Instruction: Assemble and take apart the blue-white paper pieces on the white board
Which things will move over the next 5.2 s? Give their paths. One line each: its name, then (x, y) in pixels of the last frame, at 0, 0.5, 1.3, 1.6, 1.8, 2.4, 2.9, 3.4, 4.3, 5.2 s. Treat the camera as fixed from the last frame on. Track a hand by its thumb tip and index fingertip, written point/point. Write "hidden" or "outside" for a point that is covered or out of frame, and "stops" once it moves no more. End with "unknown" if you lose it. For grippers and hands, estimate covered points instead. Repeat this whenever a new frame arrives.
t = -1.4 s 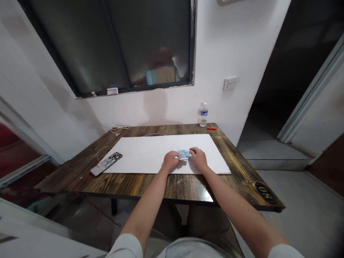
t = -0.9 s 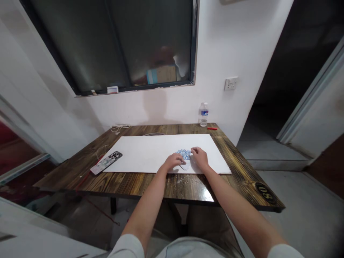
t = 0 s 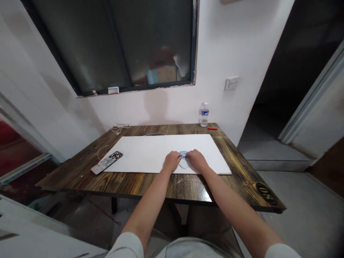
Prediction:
blue-white patterned paper pieces: (183, 155) (183, 155) (184, 155) (185, 155) (183, 155) (185, 154) (185, 154) (186, 158) (185, 160) (187, 161)
left hand: (182, 157)/(183, 157) (179, 158)/(182, 156) (178, 157)/(183, 156) (181, 160)/(184, 157) (180, 158)/(182, 152) (186, 165)/(186, 158) (180, 158)/(182, 154) (186, 165)/(186, 155) stops
right hand: (188, 156)/(187, 158) (187, 156)/(186, 155) (189, 155)/(186, 154) (189, 155)/(186, 152) (186, 158)/(182, 151) (190, 154)/(188, 155) (189, 155)/(187, 154) (191, 154)/(187, 153) (188, 157)/(186, 157) (190, 153)/(187, 155)

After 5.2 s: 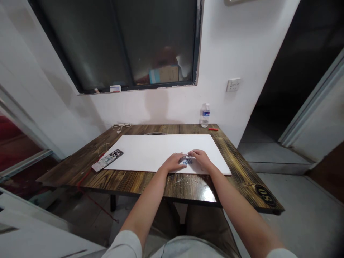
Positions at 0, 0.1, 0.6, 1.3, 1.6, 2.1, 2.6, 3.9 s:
blue-white patterned paper pieces: (187, 161) (187, 161) (185, 159) (185, 160) (184, 161) (181, 155) (183, 157) (177, 155)
left hand: (186, 167)/(189, 156) (185, 163)/(188, 157) (185, 162)/(184, 154) (181, 158)/(182, 156) (187, 167)/(186, 155) (172, 154)/(173, 152) (186, 165)/(187, 156) (174, 156)/(177, 157)
right hand: (191, 153)/(188, 155) (191, 155)/(189, 154) (189, 161)/(192, 161) (190, 157)/(188, 159) (188, 157)/(187, 161) (191, 153)/(189, 154) (188, 155)/(186, 158) (187, 158)/(184, 158)

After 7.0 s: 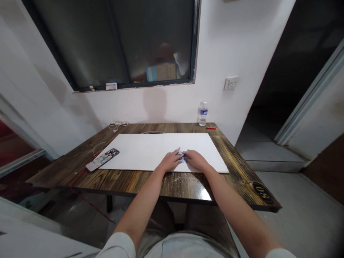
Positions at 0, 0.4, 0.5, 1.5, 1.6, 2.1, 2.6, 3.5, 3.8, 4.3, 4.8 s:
left hand: (181, 161)/(184, 154) (175, 154)/(174, 151) (179, 158)/(177, 151) (173, 157)/(175, 154) (179, 159)/(179, 155) (170, 154)/(173, 154) (184, 165)/(187, 159) (183, 162)/(184, 156) (181, 162)/(184, 160) (176, 155)/(177, 153) (176, 156)/(177, 149)
right hand: (185, 157)/(181, 154) (183, 163)/(179, 161) (182, 161)/(180, 160) (184, 158)/(181, 153) (184, 159)/(180, 156) (186, 156)/(182, 153) (189, 153)/(183, 147) (185, 161)/(183, 160) (186, 157)/(183, 157) (182, 162)/(179, 163) (186, 158)/(183, 158)

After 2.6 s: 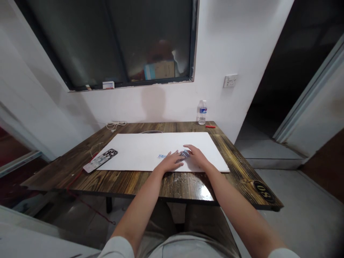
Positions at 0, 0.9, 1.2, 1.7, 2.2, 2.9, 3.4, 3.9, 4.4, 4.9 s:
blue-white patterned paper pieces: (183, 154) (180, 156) (182, 157) (178, 161) (178, 157) (182, 158) (174, 155) (185, 157) (179, 155) (178, 156)
left hand: (183, 165)/(186, 158) (183, 161)/(183, 156) (181, 161)/(183, 159) (175, 155)/(177, 152) (175, 155)/(177, 149) (184, 168)/(186, 161) (169, 154)/(171, 152) (185, 168)/(187, 159) (179, 156)/(177, 153) (172, 154)/(173, 150)
right hand: (188, 152)/(182, 147) (185, 160)/(182, 159) (186, 156)/(182, 157) (182, 161)/(179, 163) (185, 157)/(183, 158) (185, 154)/(183, 155) (183, 159)/(181, 161) (191, 156)/(190, 155) (183, 157)/(183, 159) (186, 158)/(181, 155)

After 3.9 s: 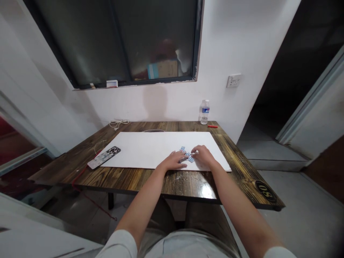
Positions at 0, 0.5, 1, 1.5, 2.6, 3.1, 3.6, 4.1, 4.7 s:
left hand: (187, 166)/(189, 158) (181, 154)/(179, 151) (174, 152)/(175, 148) (184, 161)/(185, 153) (183, 159)/(184, 153) (181, 155)/(180, 153) (181, 157)/(183, 152) (182, 155)/(181, 151) (177, 154)/(178, 153)
right hand: (193, 155)/(192, 154) (185, 155)/(185, 158) (187, 156)/(183, 154) (187, 153)/(183, 153) (188, 153)/(186, 153) (185, 156)/(182, 157) (186, 154)/(183, 153) (185, 155)/(183, 156) (188, 155)/(183, 153)

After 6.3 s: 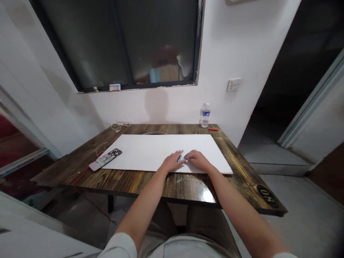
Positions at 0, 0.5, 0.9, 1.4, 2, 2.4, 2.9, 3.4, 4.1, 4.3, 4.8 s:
blue-white patterned paper pieces: (182, 158) (179, 154) (177, 152) (184, 158) (185, 159) (186, 156) (186, 157) (181, 157) (179, 155) (179, 156) (184, 158)
left hand: (185, 161)/(184, 151) (180, 160)/(179, 149) (179, 157)/(175, 151) (177, 155)/(177, 150) (184, 165)/(182, 163) (180, 157)/(177, 157) (182, 158)/(182, 157) (177, 156)/(176, 152) (176, 156)/(176, 154) (175, 155)/(176, 155) (184, 163)/(185, 163)
right hand: (192, 159)/(183, 160) (189, 160)/(180, 157) (189, 157)/(183, 156) (191, 155)/(188, 151) (192, 157)/(188, 158) (192, 159)/(191, 154) (189, 163)/(189, 157) (185, 163)/(183, 163) (186, 160)/(181, 160) (186, 162)/(180, 162) (191, 158)/(183, 153)

